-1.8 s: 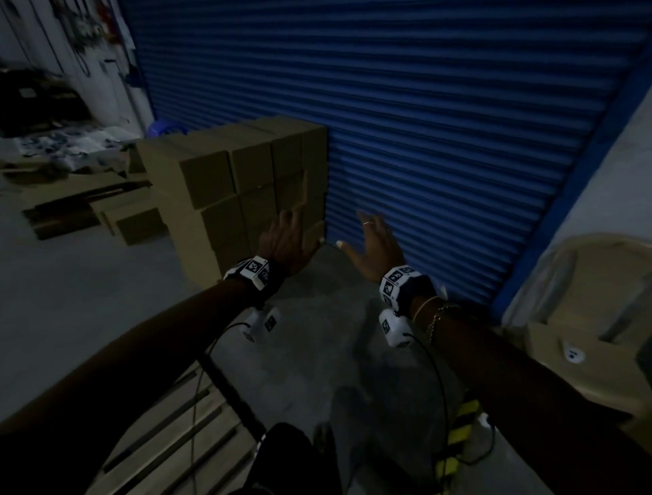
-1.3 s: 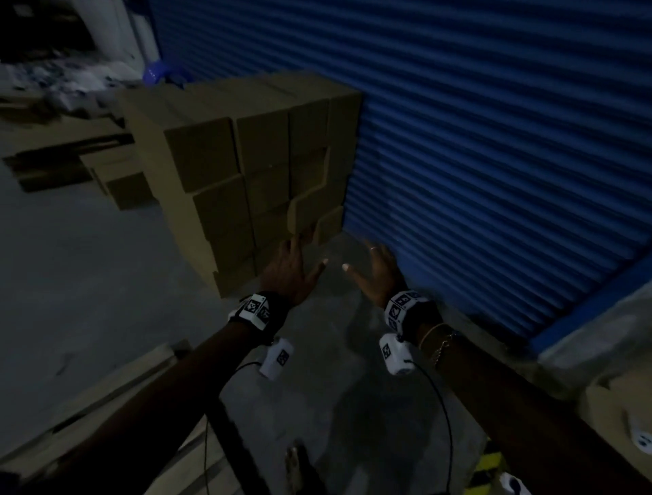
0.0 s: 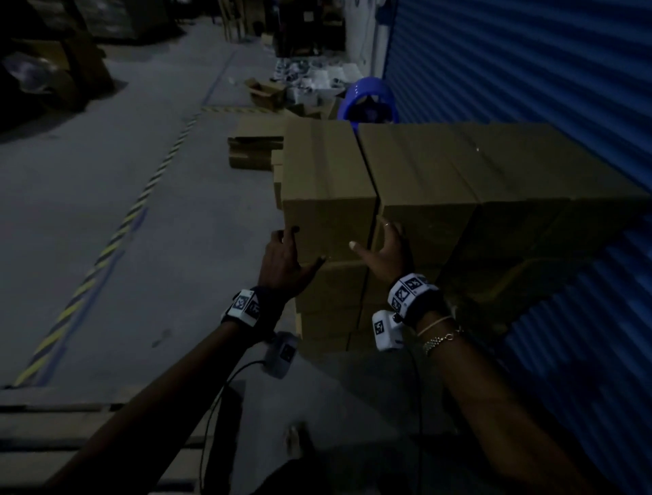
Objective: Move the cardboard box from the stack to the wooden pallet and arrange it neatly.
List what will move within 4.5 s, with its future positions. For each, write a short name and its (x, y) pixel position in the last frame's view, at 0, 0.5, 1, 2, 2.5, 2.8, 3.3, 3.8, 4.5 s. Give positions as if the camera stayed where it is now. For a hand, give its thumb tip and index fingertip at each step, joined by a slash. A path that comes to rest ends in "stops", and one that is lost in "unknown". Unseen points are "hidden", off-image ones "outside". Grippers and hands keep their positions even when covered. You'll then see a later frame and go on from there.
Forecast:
taped brown cardboard box: (326, 184) (326, 176) (326, 180) (317, 185) (312, 197) (310, 200) (244, 223) (121, 373) outside
left hand: (326, 258)/(298, 230) (319, 206)/(300, 179) (319, 203)/(299, 173) (322, 210)/(302, 183) (317, 234)/(293, 195) (317, 238)/(288, 199) (280, 275)/(228, 238) (201, 469)/(87, 464) outside
right hand: (352, 243)/(378, 218) (336, 196)/(362, 175) (332, 194)/(355, 172) (336, 205)/(346, 183) (345, 223)/(349, 192) (345, 225)/(344, 199) (312, 245)/(296, 218) (228, 393)/(187, 359) outside

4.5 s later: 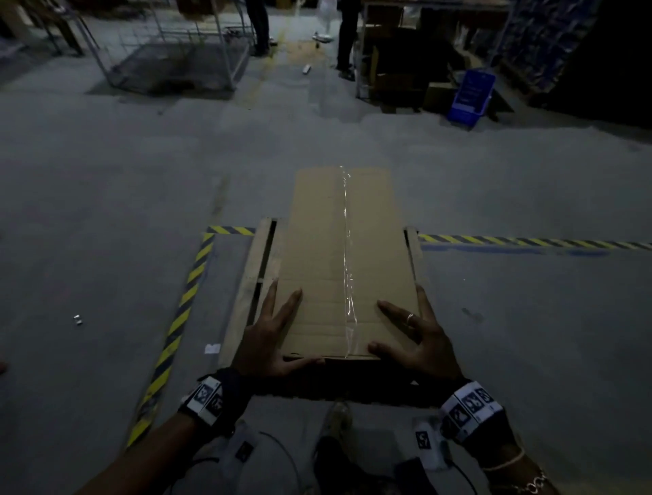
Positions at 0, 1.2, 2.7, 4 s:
taped brown cardboard box: (347, 267) (258, 160) (242, 202) (247, 201)
left hand: (322, 360)/(302, 289) (251, 227)/(240, 196) (239, 264)/(241, 243) (236, 260)/(244, 239)
right hand: (373, 353)/(379, 305) (280, 223)/(288, 204) (262, 269)/(273, 248) (276, 262)/(276, 245)

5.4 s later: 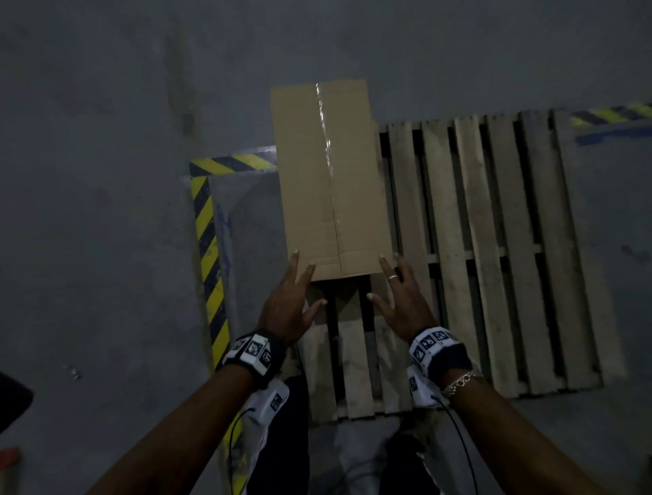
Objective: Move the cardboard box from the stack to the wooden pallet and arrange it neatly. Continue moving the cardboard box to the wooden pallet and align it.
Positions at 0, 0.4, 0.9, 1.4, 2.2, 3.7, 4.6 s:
left hand: (325, 299)/(313, 265) (382, 342)/(363, 259) unknown
right hand: (371, 293)/(382, 257) (388, 322)/(412, 255) unknown

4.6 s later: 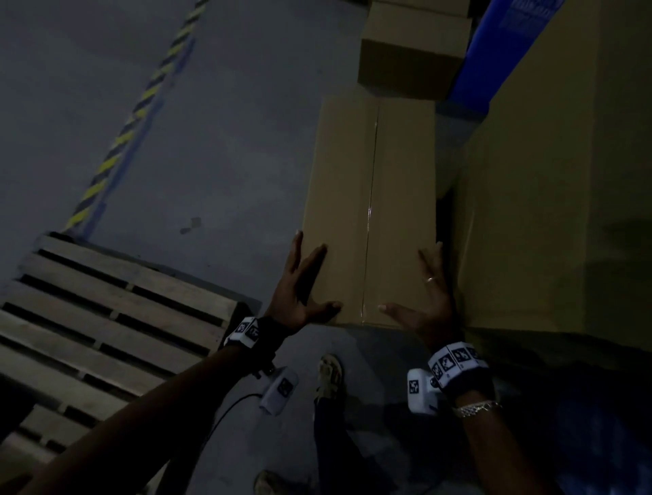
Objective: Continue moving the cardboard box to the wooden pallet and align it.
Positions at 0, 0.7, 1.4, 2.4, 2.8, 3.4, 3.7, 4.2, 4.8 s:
taped brown cardboard box: (371, 212) (258, 284) outside outside outside outside outside outside outside
left hand: (338, 300)/(319, 245) (253, 441)/(215, 365) outside outside outside outside outside outside outside
right hand: (383, 307)/(419, 252) (310, 398)/(313, 327) outside outside outside outside outside outside outside

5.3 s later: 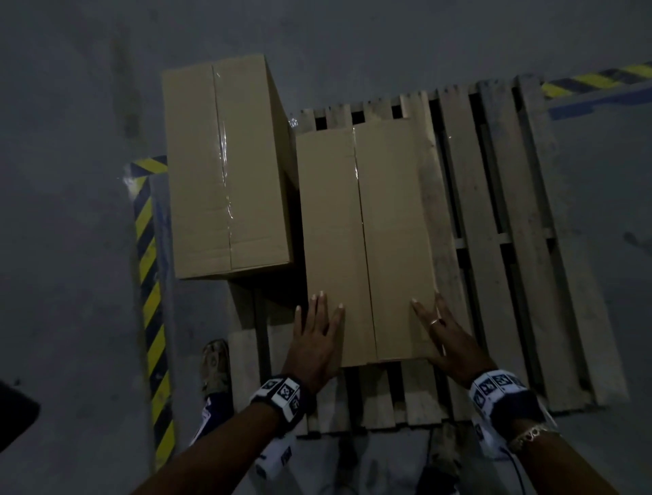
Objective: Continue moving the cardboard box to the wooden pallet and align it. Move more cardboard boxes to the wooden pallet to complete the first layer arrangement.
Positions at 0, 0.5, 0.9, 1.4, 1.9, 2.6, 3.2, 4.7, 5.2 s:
taped brown cardboard box: (365, 241) (339, 196) (333, 178) (327, 163) (327, 156) (327, 155) (320, 154) hidden hidden
left hand: (341, 368)/(338, 302) (305, 317)/(309, 277) (295, 297)/(297, 262) (291, 278)/(287, 252) (289, 268)/(288, 250) (294, 279)/(295, 249) (292, 286)/(296, 253) unknown
right hand: (425, 357)/(415, 300) (410, 303)/(404, 279) (408, 283)/(407, 264) (399, 275)/(404, 256) (380, 280)/(389, 253) (383, 267)/(407, 232) (375, 276)/(397, 236) unknown

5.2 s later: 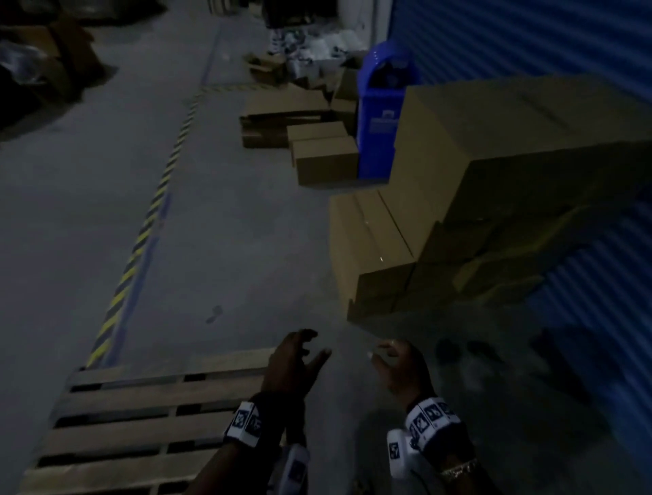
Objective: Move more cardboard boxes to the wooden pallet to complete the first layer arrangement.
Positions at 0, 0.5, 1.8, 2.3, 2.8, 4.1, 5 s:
taped brown cardboard box: (369, 243) (369, 243) (364, 244) (369, 241) (340, 239) (205, 393) (160, 431)
left hand: (330, 351)/(316, 334) (347, 246)/(339, 243) (370, 250)/(346, 243) (365, 250)/(338, 240) (353, 236)/(328, 227) (298, 407)/(209, 438) (208, 426)/(139, 460)
right hand: (365, 355)/(375, 350) (368, 266)/(379, 257) (382, 251)/(392, 243) (380, 260)/(385, 238) (369, 230)/(366, 220) (278, 361)/(251, 349) (193, 388)/(166, 387)

